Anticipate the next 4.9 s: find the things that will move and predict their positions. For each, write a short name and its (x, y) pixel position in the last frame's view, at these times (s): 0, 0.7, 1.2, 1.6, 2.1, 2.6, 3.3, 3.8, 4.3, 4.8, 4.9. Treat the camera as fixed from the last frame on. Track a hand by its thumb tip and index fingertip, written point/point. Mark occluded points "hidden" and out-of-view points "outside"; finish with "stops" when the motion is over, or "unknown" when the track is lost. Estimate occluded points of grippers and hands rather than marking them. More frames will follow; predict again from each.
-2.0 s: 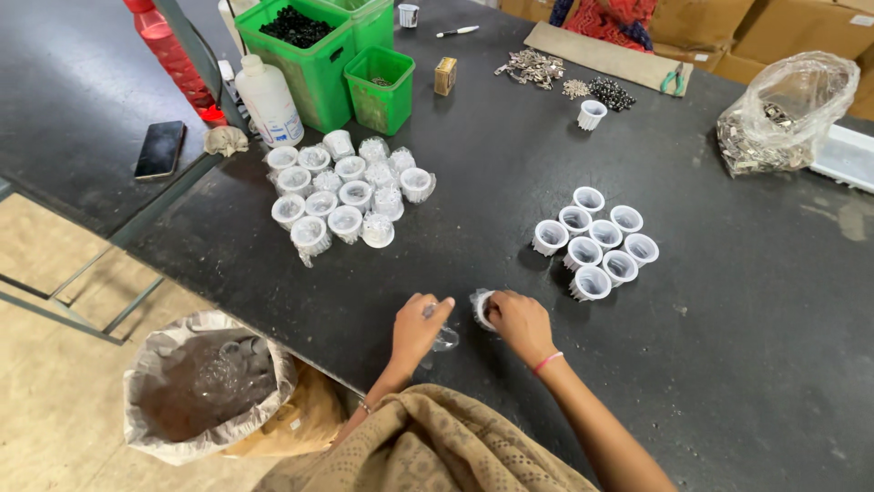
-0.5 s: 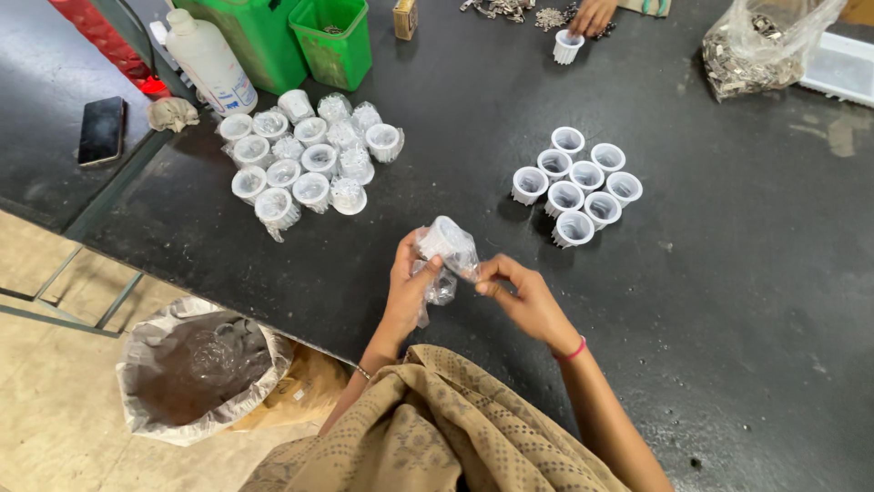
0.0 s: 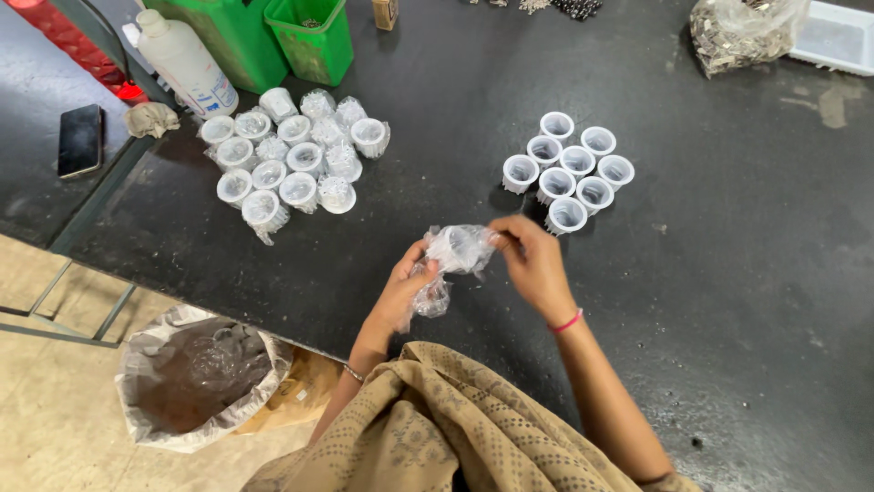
white plastic cup-shaped housing: (455, 247) (435, 239) (446, 247) (456, 251) (524, 201) (509, 198) stops
white plastic cup-shaped housing: (336, 195) (336, 195) (336, 195) (336, 195) (336, 195) (317, 185) (327, 211) (314, 211) (330, 223) (326, 217) (325, 212)
bunch of clear plastic wrappers: (430, 297) (419, 286) (427, 288) (411, 255) (350, 248) (306, 285) (296, 268) (316, 265) (330, 278) (327, 264) (329, 261)
left hand: (436, 264)/(441, 241) (412, 248)/(417, 227) (427, 255)/(429, 234) (395, 242)/(404, 241) (329, 247)/(318, 259) (268, 262)/(261, 255) (333, 234)/(328, 185) (299, 211)/(329, 202) (324, 220)/(347, 214) (303, 209)/(331, 203) (306, 210)/(328, 199)
right hand: (491, 238)/(489, 229) (494, 272)/(487, 263) (473, 273)/(480, 227) (481, 254)/(481, 252) (506, 215)/(509, 206) (326, 196)/(324, 172) (328, 220)/(342, 181) (329, 215)/(324, 201) (334, 221)/(332, 210) (393, 193)/(397, 192) (397, 190)/(402, 188)

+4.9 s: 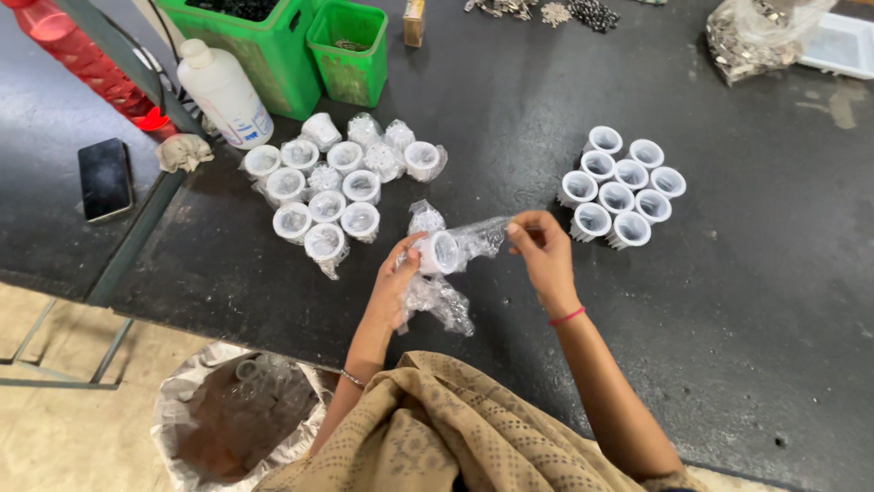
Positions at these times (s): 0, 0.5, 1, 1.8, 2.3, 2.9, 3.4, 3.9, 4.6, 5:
white plastic cup-shaped housing: (437, 253) (451, 258) (424, 237) (430, 241) (450, 253) (511, 195) (576, 139) stops
white plastic cup-shaped housing: (426, 221) (426, 221) (426, 221) (426, 221) (426, 221) (426, 221) (426, 221) (430, 223) (400, 235) (402, 252)
bunch of clear plastic wrappers: (437, 301) (446, 310) (432, 287) (442, 291) (453, 302) (368, 275) (357, 288) (409, 284) (398, 303) (416, 307)
left hand: (413, 251)/(426, 236) (422, 251)/(439, 244) (396, 243)/(423, 237) (407, 244)/(413, 230) (425, 252)/(431, 241) (345, 260)/(344, 257) (323, 270)/(328, 263) (394, 266)/(388, 245) (377, 251)/(408, 256) (388, 251)/(408, 244)
right hand: (514, 226)/(515, 223) (478, 250)/(483, 225) (503, 245)/(505, 238) (505, 248)/(488, 248) (477, 274)/(475, 254) (515, 198)/(515, 197) (537, 151)/(550, 134) (425, 247)/(435, 204) (446, 238)/(439, 223) (422, 270)/(418, 254)

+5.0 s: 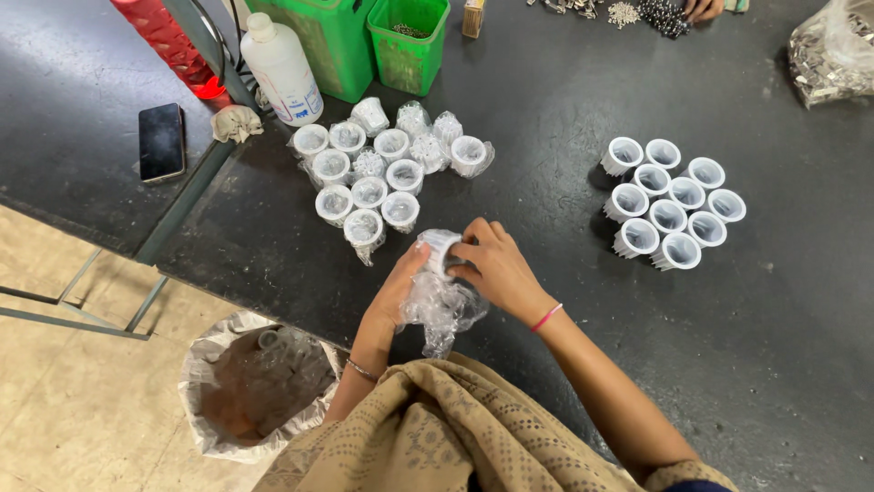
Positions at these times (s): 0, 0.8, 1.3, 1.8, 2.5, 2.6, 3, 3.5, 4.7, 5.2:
white plastic cup-shaped housing: (437, 250) (442, 237) (424, 227) (417, 225) (435, 229) (438, 230) (452, 231) (478, 237) (607, 172) (607, 172)
white plastic cup-shaped housing: (468, 154) (468, 154) (468, 154) (468, 154) (468, 154) (468, 154) (468, 154) (468, 154) (470, 152) (466, 214)
bunch of clear plastic wrappers: (442, 305) (445, 289) (428, 280) (420, 280) (446, 275) (447, 276) (460, 274) (482, 284) (448, 281) (452, 291)
left hand: (421, 245)/(441, 240) (425, 243)/(431, 221) (401, 237)/(408, 217) (397, 242)/(398, 213) (423, 238)/(421, 216) (424, 239)/(423, 217) (434, 237)/(437, 220) (458, 249)/(459, 232) (415, 252)/(410, 242) (452, 256)/(431, 218)
right hand: (454, 270)/(451, 253) (502, 240)/(502, 227) (498, 238)/(498, 226) (507, 234)/(502, 225) (494, 229)/(487, 227) (498, 227)/(486, 217) (497, 237)/(511, 209) (489, 242)/(489, 246) (480, 157)/(476, 144) (469, 235)/(474, 217)

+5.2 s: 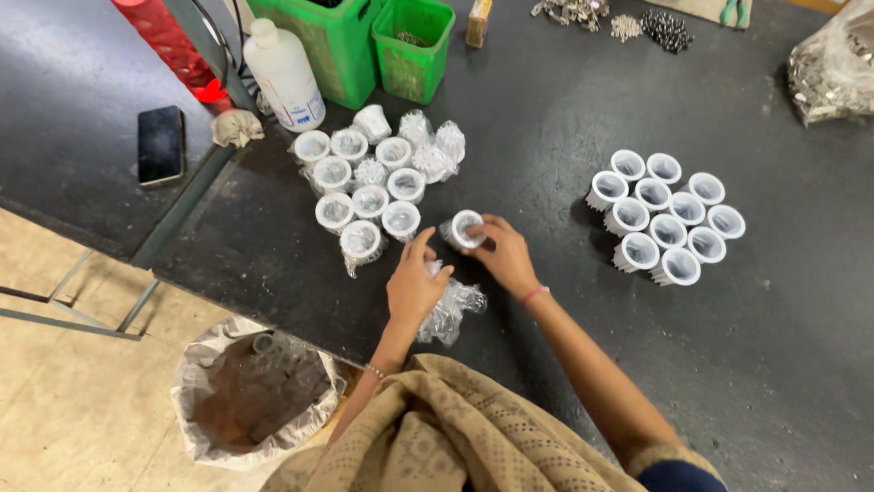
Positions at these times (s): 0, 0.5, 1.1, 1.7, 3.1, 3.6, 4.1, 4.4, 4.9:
white plastic cup-shaped housing: (466, 228) (462, 263) (456, 262) (458, 255) (460, 261) (470, 265) (508, 243) (594, 223) (597, 223)
bunch of clear plastic wrappers: (451, 307) (458, 319) (458, 319) (458, 319) (458, 319) (458, 319) (448, 288) (427, 290) (449, 312)
left hand: (451, 270)/(431, 232) (463, 281)/(454, 240) (466, 283)/(448, 244) (467, 281)/(452, 239) (467, 287)/(458, 243) (465, 269)/(461, 245) (425, 249)/(413, 259) (401, 264)/(394, 260) (444, 274)/(432, 274)
right hand: (468, 248)/(473, 231) (474, 270)/(475, 257) (481, 260)/(482, 254) (527, 233)/(532, 232) (523, 262)/(504, 250) (491, 269)/(487, 256) (526, 251)/(517, 252) (586, 234)/(590, 228) (421, 220)/(419, 217)

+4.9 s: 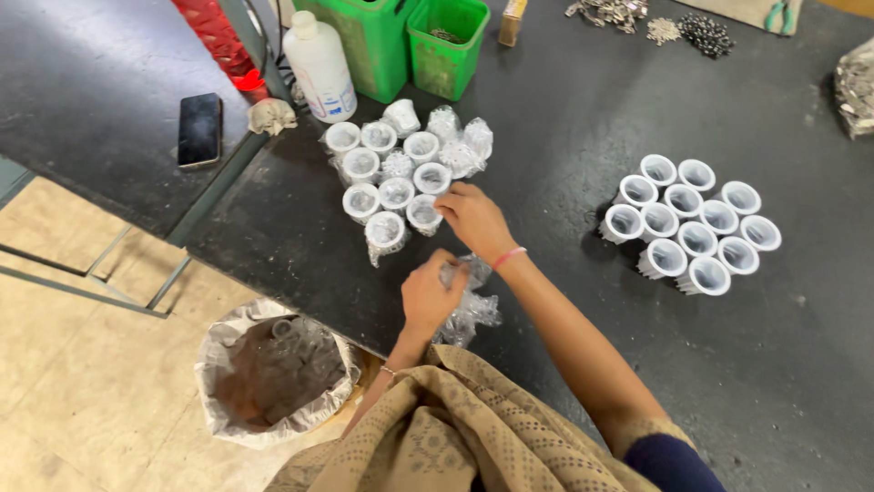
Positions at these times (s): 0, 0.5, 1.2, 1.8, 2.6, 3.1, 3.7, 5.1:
white plastic cup-shaped housing: (425, 213) (456, 230) (517, 247) (466, 235) (481, 245) (473, 235) (468, 238) (622, 259)
bunch of clear plastic wrappers: (467, 303) (467, 303) (481, 314) (473, 301) (470, 314) (457, 308) (451, 310) (468, 287)
left hand: (464, 266)/(451, 266) (457, 270)/(448, 251) (505, 283)/(491, 231) (472, 249)/(460, 219) (474, 262)/(475, 228) (456, 245)/(458, 217) (450, 249)/(452, 223) (460, 260)/(453, 255)
right hand: (444, 212)/(441, 209) (462, 226)/(464, 228) (523, 247)/(516, 247) (542, 245)/(538, 246) (496, 264)/(500, 255) (540, 230)/(544, 229) (531, 250)/(524, 235) (608, 271)/(616, 262)

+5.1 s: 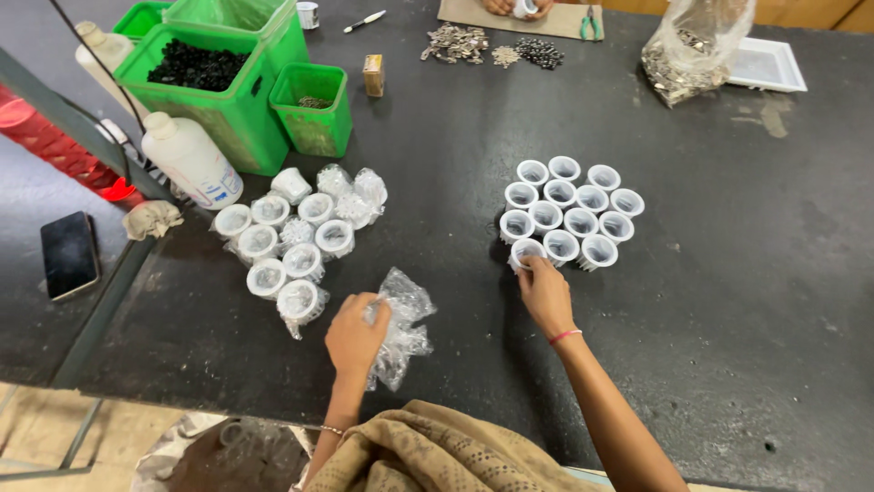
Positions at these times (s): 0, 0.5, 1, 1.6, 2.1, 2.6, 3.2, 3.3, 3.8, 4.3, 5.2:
white plastic cup-shaped housing: (335, 239) (335, 239) (333, 235) (403, 274) (407, 302) (394, 297) (392, 295) (388, 289) (397, 291) (400, 291) (382, 283)
bunch of clear plastic wrappers: (399, 325) (411, 327) (411, 333) (418, 339) (416, 353) (413, 345) (412, 342) (406, 334) (408, 335) (411, 343) (404, 326)
left hand: (383, 302)/(376, 299) (395, 299)/(386, 313) (394, 305)/(384, 297) (399, 285)/(390, 282) (402, 293)/(406, 296) (380, 288)/(392, 291) (381, 282)/(396, 295) (373, 281)/(385, 287) (373, 277)/(379, 305) (376, 276)/(394, 296) (361, 275)/(369, 295)
right hand: (519, 269)/(524, 259) (423, 248)/(423, 241) (338, 253)/(333, 239) (415, 272)/(411, 270) (427, 314)/(418, 298) (436, 290)/(436, 284) (406, 298)/(404, 288) (413, 290)/(411, 282) (462, 246)/(457, 245) (431, 291)/(414, 272) (422, 283)/(409, 262)

